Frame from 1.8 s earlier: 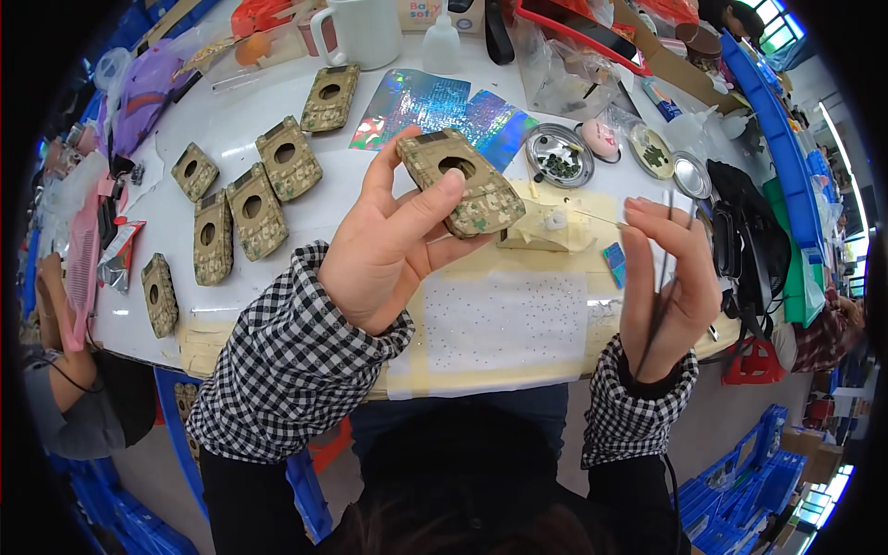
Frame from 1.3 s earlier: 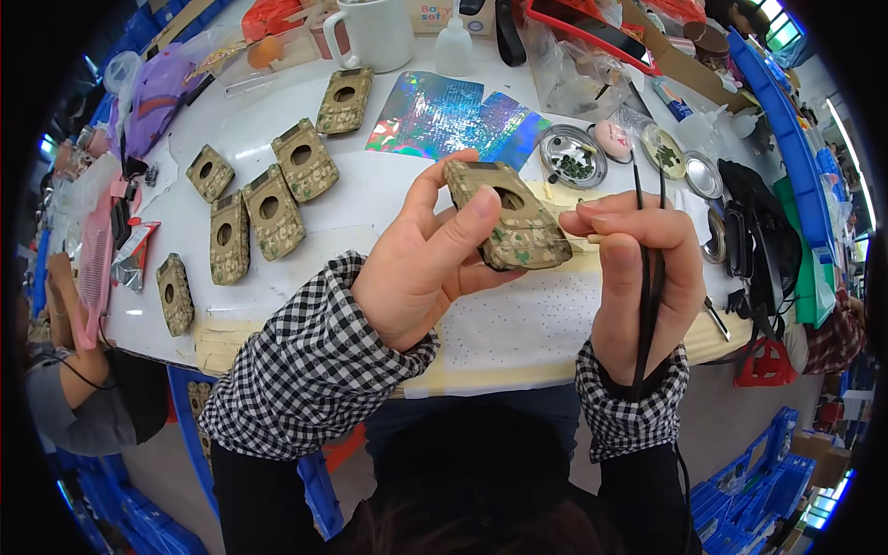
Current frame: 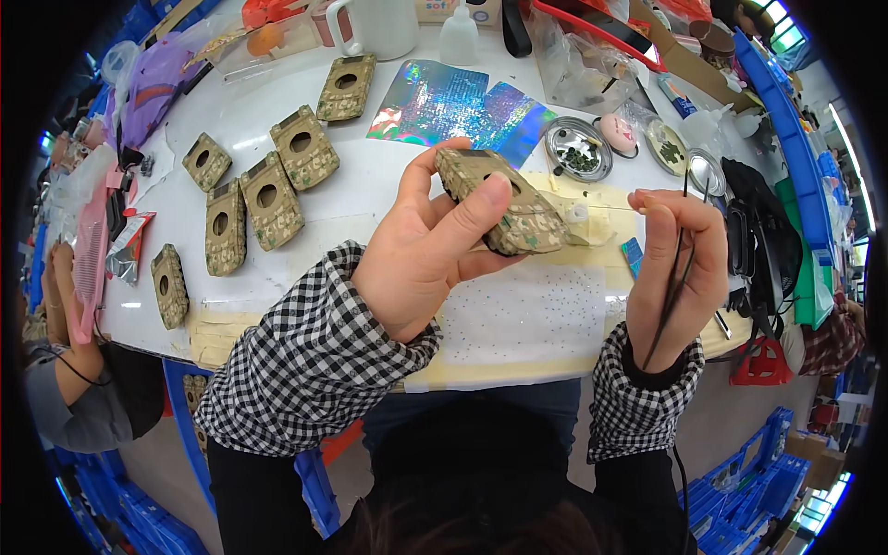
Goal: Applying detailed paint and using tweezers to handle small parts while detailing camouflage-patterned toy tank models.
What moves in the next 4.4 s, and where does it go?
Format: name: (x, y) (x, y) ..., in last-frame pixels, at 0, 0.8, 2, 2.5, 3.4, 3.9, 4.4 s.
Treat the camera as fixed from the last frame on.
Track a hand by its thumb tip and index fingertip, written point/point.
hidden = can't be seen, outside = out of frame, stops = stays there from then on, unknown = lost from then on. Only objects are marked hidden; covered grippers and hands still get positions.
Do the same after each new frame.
black tweezers: (676, 271) (604, 356) (580, 339) (581, 339) (657, 248) (639, 244) (638, 241)
thin glue applicator stick: (631, 211) (586, 218) stops
left hand: (494, 171)/(469, 150) (471, 151)/(485, 143) (475, 156)/(486, 139) (474, 155)/(486, 142) (485, 169)/(460, 143) (497, 175)/(459, 147) (496, 174)/(459, 147)
right hand: (649, 205)/(653, 206) (563, 356)/(586, 305) (530, 354)/(538, 341) (530, 355)/(540, 343) (612, 238)/(622, 224) (598, 229)/(597, 220) (595, 227)/(594, 218)

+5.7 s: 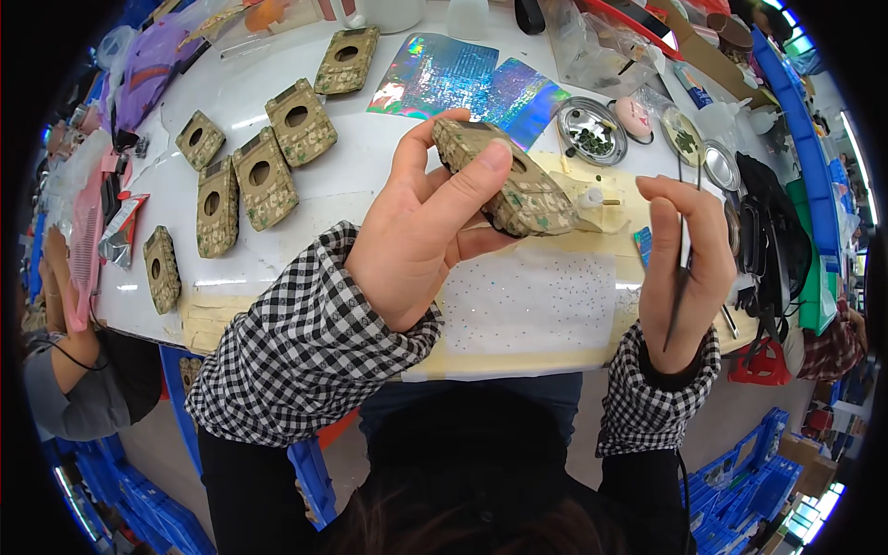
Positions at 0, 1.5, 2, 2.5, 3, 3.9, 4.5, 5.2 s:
camouflage toy tank hull: (505, 179) (533, 199) (530, 197) (515, 189) (518, 190) (518, 187) (517, 187) (526, 197)
black tweezers: (683, 250) (673, 255) (732, 262) (652, 245) (665, 318) (664, 314) (663, 315) (720, 277)
thin glue applicator stick: (608, 203) (604, 208) (694, 206) (608, 200) stops
left hand: (493, 138)/(475, 123) (491, 144)/(521, 138) (485, 146)/(521, 141) (462, 139)/(504, 131) (462, 137)/(504, 130) (461, 137)/(503, 128) (459, 137)/(505, 130) (481, 144)/(517, 141)
right hand: (654, 201)/(659, 190) (627, 205)/(623, 195) (716, 206)/(693, 196) (620, 198)/(639, 179) (634, 315)/(631, 289) (631, 312)/(628, 314) (633, 313)/(627, 315) (723, 265)/(691, 261)

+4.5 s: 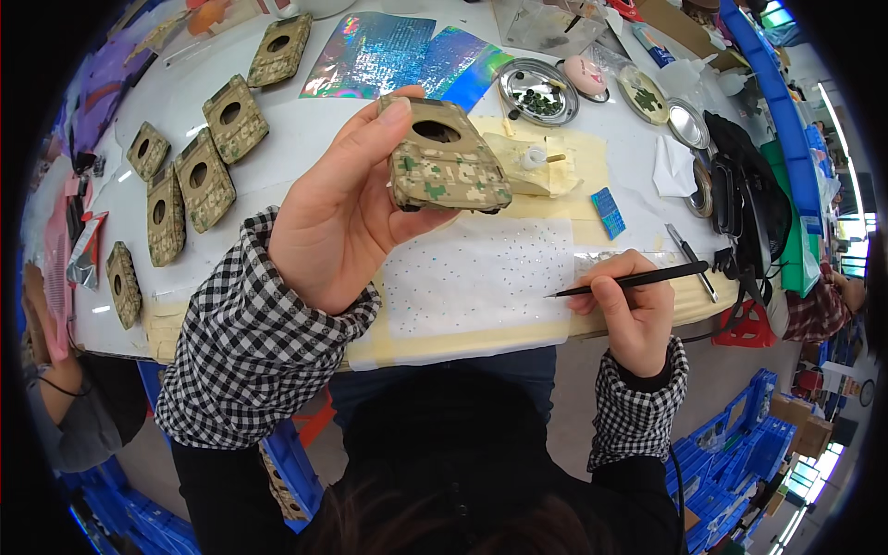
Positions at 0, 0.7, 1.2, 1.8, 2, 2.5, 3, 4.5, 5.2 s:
camouflage toy tank hull: (445, 155) (454, 165) (460, 180) (461, 179) (456, 172) (454, 172) (445, 169) (437, 172) (439, 174)
black tweezers: (629, 280) (685, 233) (626, 179) (624, 167) (565, 342) (504, 348) (495, 368) (642, 186) (624, 181)
left hand: (373, 110)/(431, 98) (395, 114)/(444, 107) (403, 118)/(459, 120) (402, 117)/(458, 119) (397, 116)/(454, 117) (399, 116)/(452, 117) (404, 124)/(437, 103) (403, 132)/(413, 96) (403, 138)/(420, 102)
right hand: (594, 280)/(589, 284) (688, 219)/(649, 217) (570, 182)/(551, 159) (583, 167)/(561, 148) (504, 333)/(544, 280) (472, 332)/(492, 320) (457, 378)/(484, 354) (659, 165)/(611, 174) (631, 160)/(582, 173)

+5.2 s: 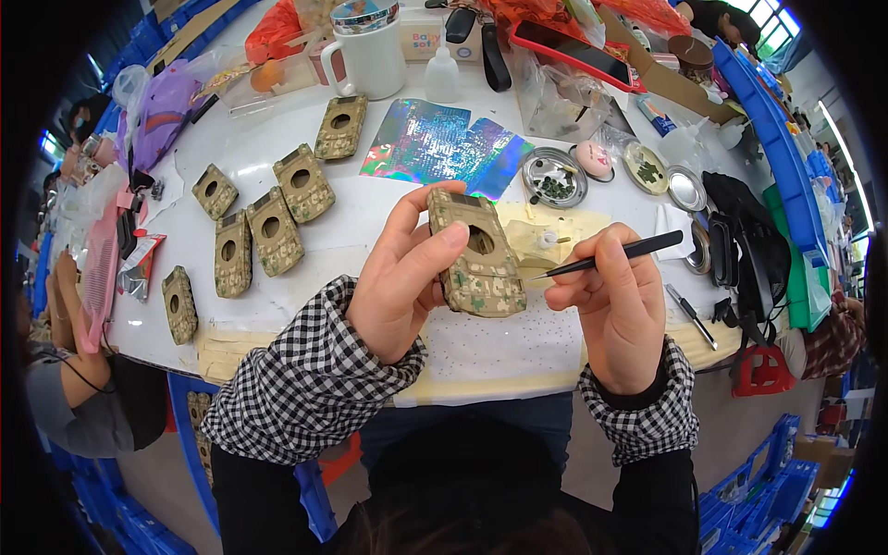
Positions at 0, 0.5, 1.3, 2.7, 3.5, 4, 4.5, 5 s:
black tweezers: (610, 255) (614, 275) (591, 270) (587, 276) stops
left hand: (452, 227)/(461, 194) (450, 222)/(467, 197) (450, 209)/(478, 203) (450, 211)/(478, 204) unknown
right hand: (615, 238)/(580, 251) (598, 271)/(578, 260) (555, 275)/(543, 254) (542, 282)/(535, 264) stops

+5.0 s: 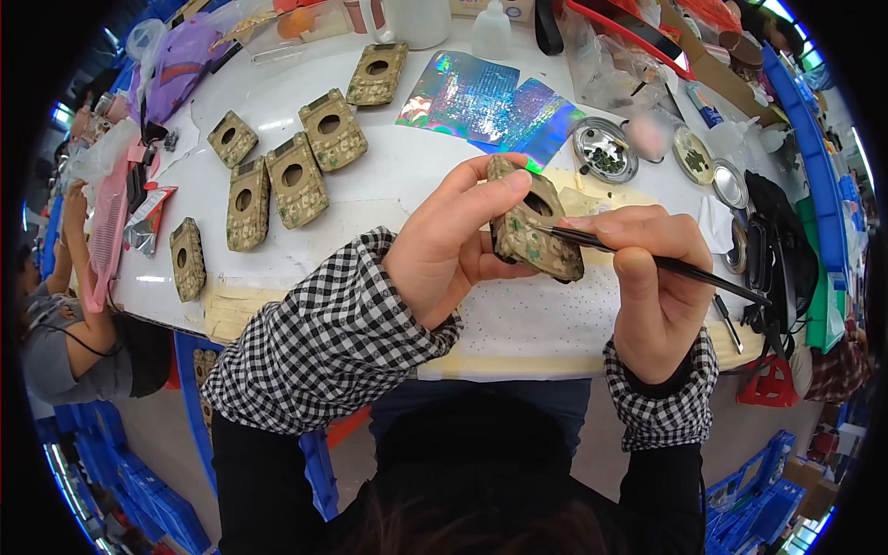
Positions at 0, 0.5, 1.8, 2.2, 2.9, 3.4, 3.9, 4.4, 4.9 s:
black tweezers: (652, 259) (652, 261) (669, 255) (680, 250) (669, 247) (682, 249) (657, 245) (691, 292) (675, 319)
right hand: (608, 257)/(602, 237) (607, 258)/(601, 238) (638, 218)/(648, 207) (637, 216)/(634, 200) (631, 211)/(619, 204) (651, 211)/(638, 202) (631, 207)/(643, 204) (669, 275)/(670, 247) (649, 304)/(645, 302)

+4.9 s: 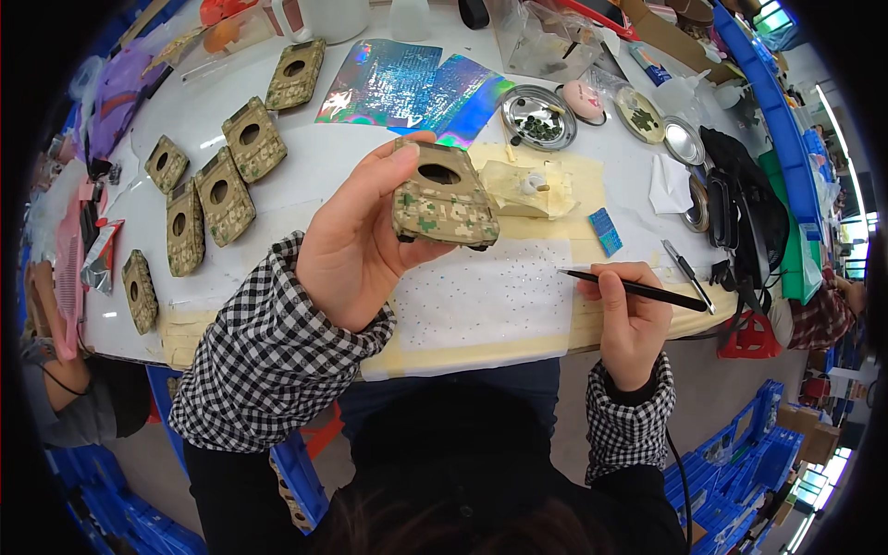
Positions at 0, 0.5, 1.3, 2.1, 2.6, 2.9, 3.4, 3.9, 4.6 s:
black tweezers: (634, 287) (631, 285) (644, 226) (610, 212) (607, 211) (606, 212) (607, 213) (610, 215) (605, 208)
left hand: (389, 150)/(441, 144) (394, 151)/(442, 143) (406, 149)/(451, 148) (410, 148)/(454, 148) stops
right hand: (603, 275)/(599, 272) (597, 275)/(595, 271) (597, 225)/(581, 203) (542, 215)/(527, 194) (559, 211)/(536, 193) (550, 214)/(531, 193) (560, 216)/(538, 195) (547, 217)/(530, 197) (563, 206)/(539, 189)

